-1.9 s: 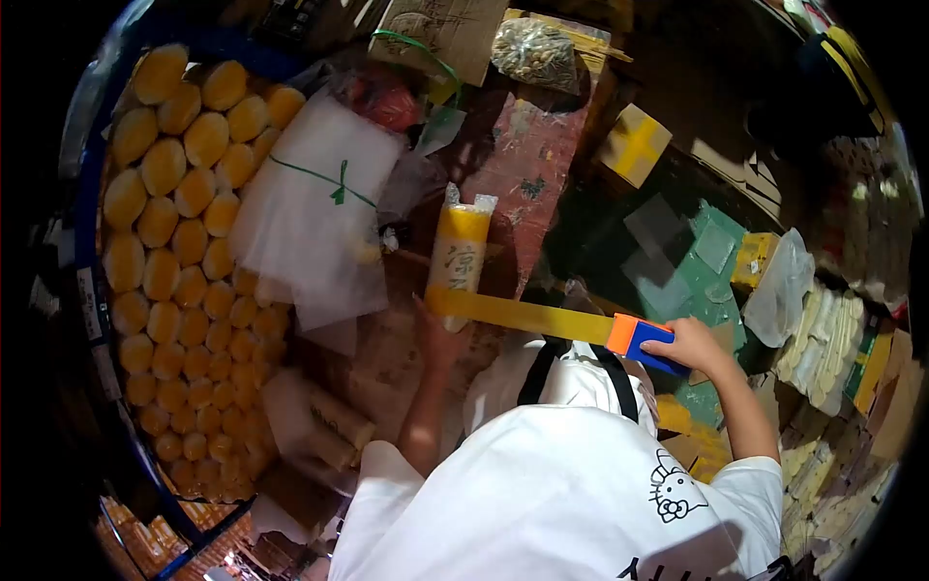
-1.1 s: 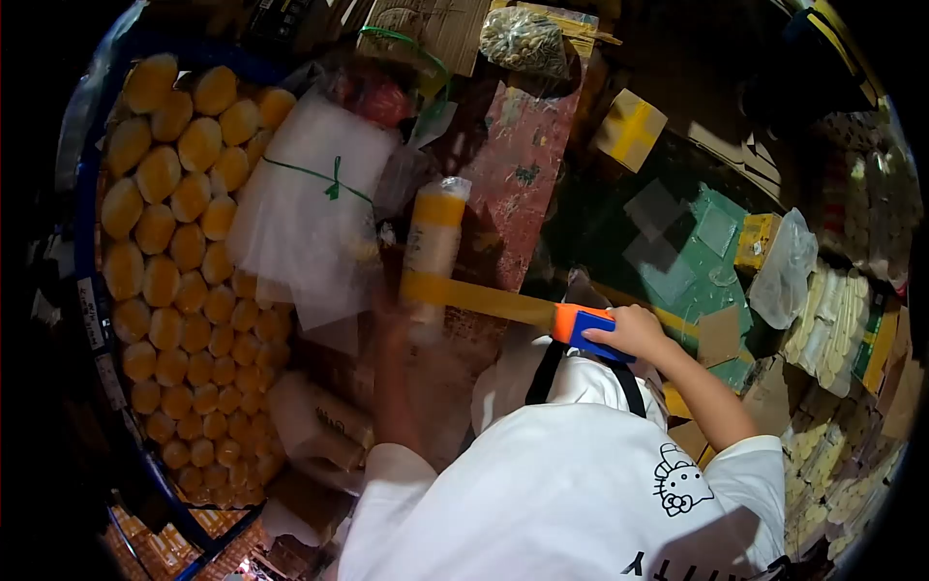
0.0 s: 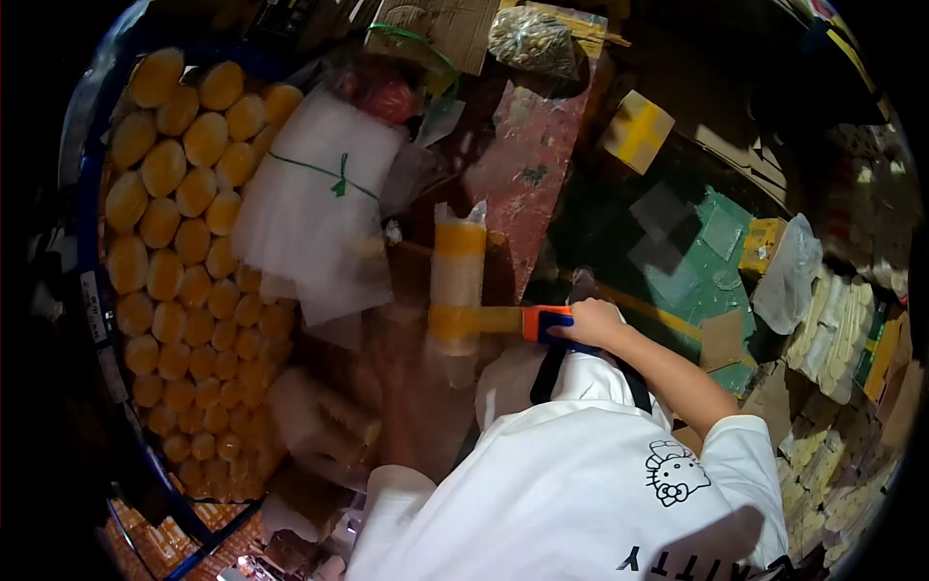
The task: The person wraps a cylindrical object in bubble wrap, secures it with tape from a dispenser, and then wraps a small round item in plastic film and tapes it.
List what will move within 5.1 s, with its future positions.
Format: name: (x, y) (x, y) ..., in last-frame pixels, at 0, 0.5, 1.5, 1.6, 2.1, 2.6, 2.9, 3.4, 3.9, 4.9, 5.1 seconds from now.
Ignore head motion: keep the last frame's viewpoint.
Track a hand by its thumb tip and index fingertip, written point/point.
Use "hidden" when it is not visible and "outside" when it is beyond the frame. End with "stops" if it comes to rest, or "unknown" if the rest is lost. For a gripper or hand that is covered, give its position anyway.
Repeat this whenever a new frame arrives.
bubble-wrapped cylindrical package: (457, 288) (454, 279) (435, 264) (435, 264) (436, 259) (430, 282) (430, 282) (418, 332) (439, 394) (446, 374) (446, 374)
blue and orange tape dispenser: (556, 327) (557, 332) (483, 327) (481, 328) (508, 272) (511, 206) stops
left hand: (406, 337)/(387, 326) (457, 290)/(429, 264) (429, 294)/(403, 287) (424, 295)/(399, 287) (457, 307)/(409, 282) (423, 363)/(421, 354) (430, 368)/(436, 364) (397, 354)/(403, 345) (359, 428)/(404, 449) (511, 503)/(556, 547) (518, 496)/(559, 551)
right hand: (549, 335)/(576, 324) (553, 338)/(572, 329) (470, 341)/(498, 331) (466, 337)/(495, 326) (494, 291)/(513, 294) (488, 299)/(484, 280) (513, 291)/(508, 290) (557, 283)/(549, 280) (491, 350)/(480, 330) (534, 546)/(544, 510) (536, 541)/(553, 508)

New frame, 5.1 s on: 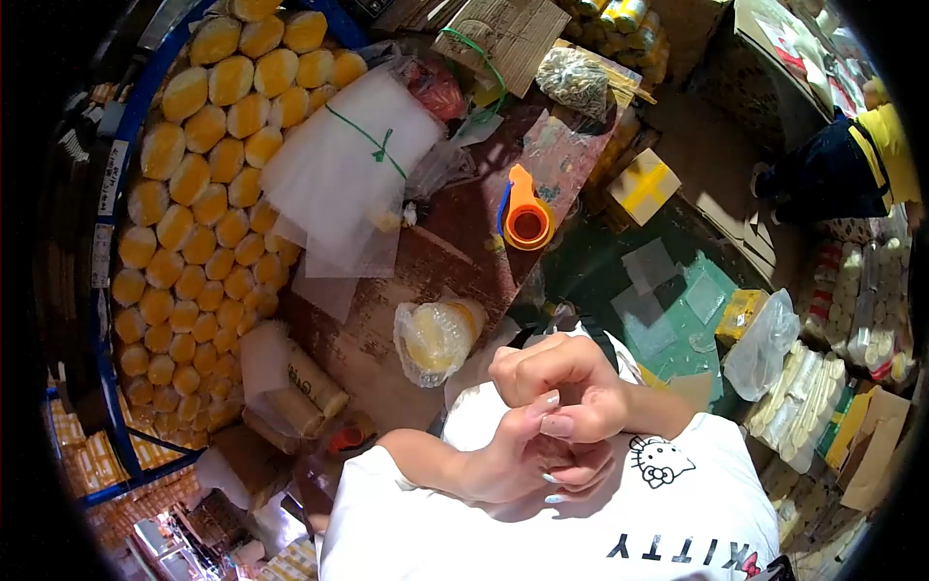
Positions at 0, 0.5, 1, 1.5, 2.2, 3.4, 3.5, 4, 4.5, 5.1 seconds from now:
bubble-wrapped cylindrical package: (438, 337) (438, 337) (438, 337) (438, 337) (438, 337) (428, 335) (430, 328) (443, 330) (436, 323) (457, 327)
left hand: (526, 387)/(550, 476) (524, 363)/(535, 501) (442, 408)/(460, 434) (355, 457)/(373, 461) (383, 360)/(378, 348) (447, 345)/(410, 306) (449, 335)/(414, 299) (428, 346)/(403, 306) (390, 307)/(414, 292) (435, 313)/(420, 299)
right hand: (544, 429)/(553, 417) (526, 405)/(554, 397) (555, 316)/(542, 349) (491, 326)/(503, 339) (447, 389)/(433, 372) (422, 354)/(409, 346) (422, 364)/(412, 357) (447, 377)/(429, 363) (450, 366)/(427, 366) (492, 325)/(483, 323)

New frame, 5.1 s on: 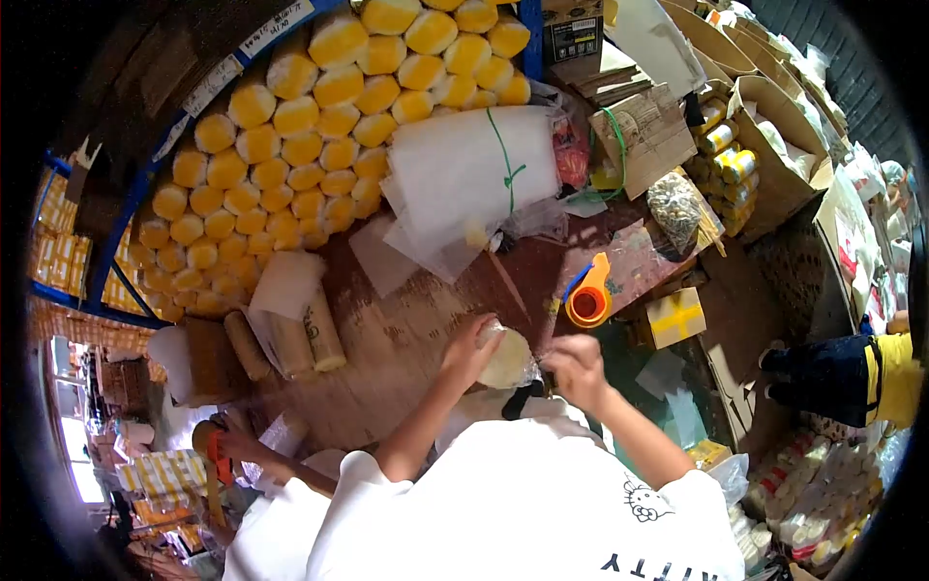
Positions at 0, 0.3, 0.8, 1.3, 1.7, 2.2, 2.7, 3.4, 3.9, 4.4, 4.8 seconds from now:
bubble-wrapped cylindrical package: (505, 357) (504, 358) (486, 357) (484, 355) (472, 351) (488, 327) (481, 318) (476, 321) (474, 318) (473, 316) (480, 316)
blue and orange tape dispenser: (588, 293) (588, 293) (588, 293) (588, 293) (588, 293) (588, 293) (588, 293) (588, 293) (585, 289) (577, 281) (521, 255)
left hand: (500, 337)/(489, 319) (500, 334)/(492, 314) (495, 343)/(492, 317) (491, 364)/(487, 319) (471, 346)/(465, 319) (480, 329)/(456, 324) (465, 334)/(437, 312) (486, 335)/(470, 316) (502, 335)/(453, 313) (501, 337)/(459, 311) (514, 337)/(464, 310)
right hand: (551, 370)/(548, 365) (538, 375)/(525, 356) (487, 356)/(482, 352) (473, 350)/(474, 299) (463, 315)/(465, 291) (483, 331)/(517, 307) (483, 324)/(489, 284) (493, 312)/(483, 296) (558, 304)/(584, 306) (577, 299)/(583, 307) (528, 213)/(521, 222)

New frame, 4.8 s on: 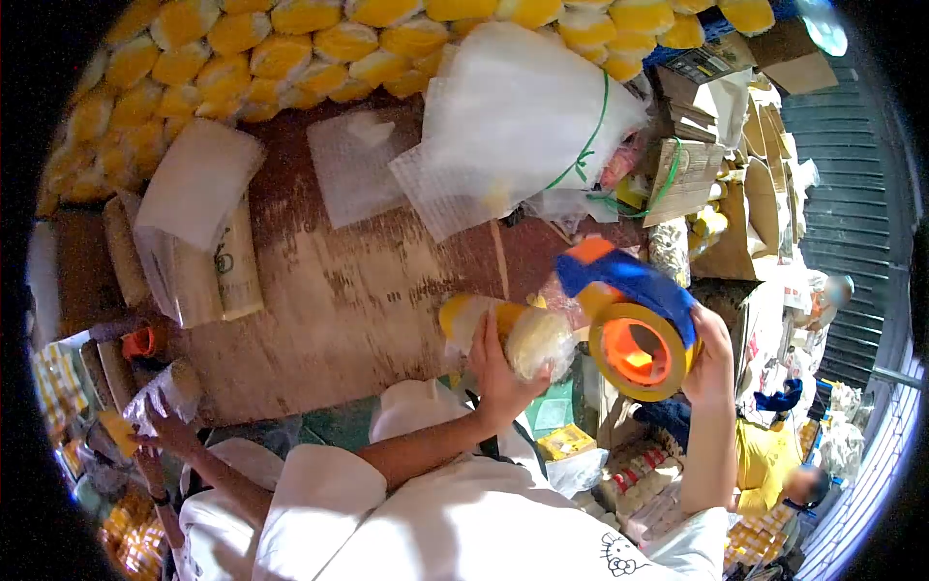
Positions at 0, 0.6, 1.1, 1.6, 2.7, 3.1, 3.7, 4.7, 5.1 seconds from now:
bubble-wrapped cylindrical package: (511, 333) (491, 328) (491, 329) (493, 331) (493, 329) (489, 329) (488, 330) (484, 332) (510, 329)
blue and orange tape dispenser: (631, 320) (572, 310) (571, 315) (570, 321) (560, 310) (561, 316) (569, 328) (591, 348) (664, 409)
left hand: (541, 368)/(490, 317) (550, 361)/(492, 306) (553, 360)/(497, 309) (553, 361)/(506, 312) (560, 366)/(512, 315) (560, 364)/(512, 314) (555, 364)/(515, 315) (544, 353)/(529, 310) (533, 333)/(522, 296)
right hand: (696, 312)/(671, 303) (598, 258)/(590, 277) (587, 261)/(578, 281) (587, 267)/(579, 288) (566, 259)/(555, 271) (588, 259)/(577, 274) (597, 293)/(593, 297) (632, 338)/(620, 346) (722, 411)/(703, 411)

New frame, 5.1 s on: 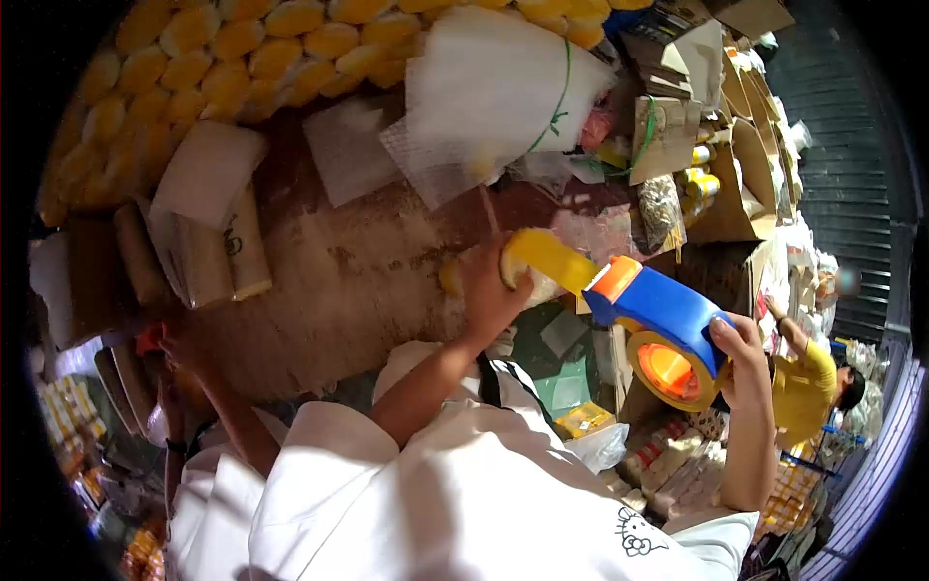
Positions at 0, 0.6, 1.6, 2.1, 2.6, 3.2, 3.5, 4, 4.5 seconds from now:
bubble-wrapped cylindrical package: (501, 270) (520, 252) (517, 252) (509, 241) (493, 261) (409, 262) (411, 269) (411, 271) (409, 261)
blue and orange tape dispenser: (660, 327) (638, 348) (552, 319) (505, 294) (515, 299) (596, 292) (579, 272) (577, 242) (573, 216)
left hand: (524, 274)/(509, 237) (512, 259)/(505, 227) (503, 253)/(494, 214) (524, 238)/(531, 195) (503, 272)/(496, 224) (357, 269)/(333, 231) (352, 284)/(340, 261) (356, 306)/(338, 284) (412, 292)/(406, 259)
right hand: (716, 311)/(699, 319) (669, 362)/(658, 361) (561, 334)/(559, 341) (505, 305)/(503, 298) (526, 310)/(530, 300) (596, 306)/(614, 290) (582, 284)/(601, 263) (583, 257)/(603, 231) (579, 228)/(599, 211)

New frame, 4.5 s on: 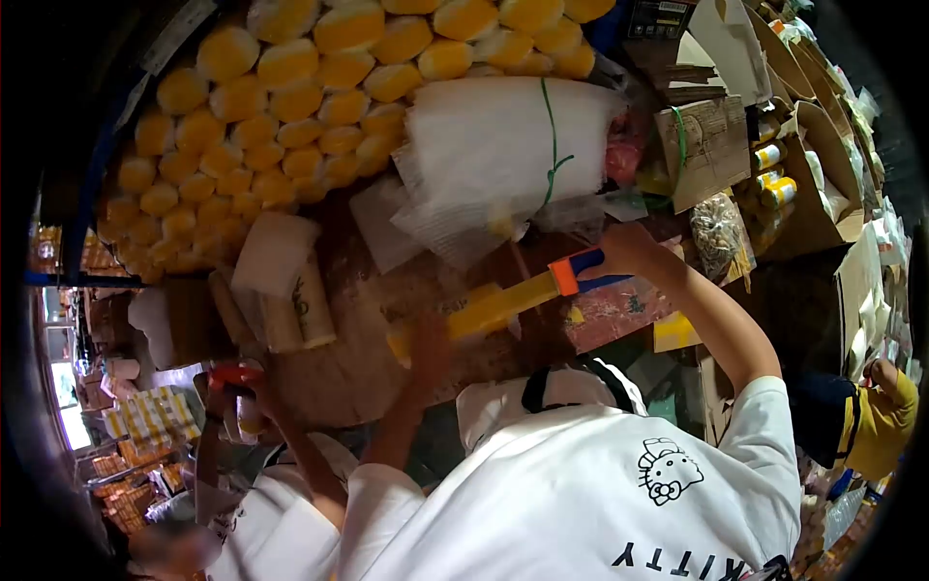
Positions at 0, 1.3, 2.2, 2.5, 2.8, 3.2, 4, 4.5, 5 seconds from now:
bubble-wrapped cylindrical package: (447, 318) hidden hidden hidden (528, 345) (534, 343) (507, 378) (496, 391) (472, 390)
blue and orange tape dispenser: (584, 270) (623, 335) (531, 363) (569, 315) (580, 295) (569, 277) (534, 336) (559, 315) (558, 326)
left hand: (451, 346)/(443, 317) (573, 396)/(552, 341) (547, 373)/(517, 338) (540, 362)/(509, 332) (534, 367)/(506, 338) (534, 371)/(533, 336) (534, 399)/(482, 351) (492, 428)/(459, 388) (441, 436)/(413, 393)
right hand: (586, 283)/(616, 258) (584, 384)/(589, 340) (516, 469)/(493, 418) (523, 403)/(512, 342) (584, 321)/(596, 247) (577, 290)/(583, 237) (531, 335)/(525, 320) (541, 305)/(570, 290) (546, 330)/(580, 301)

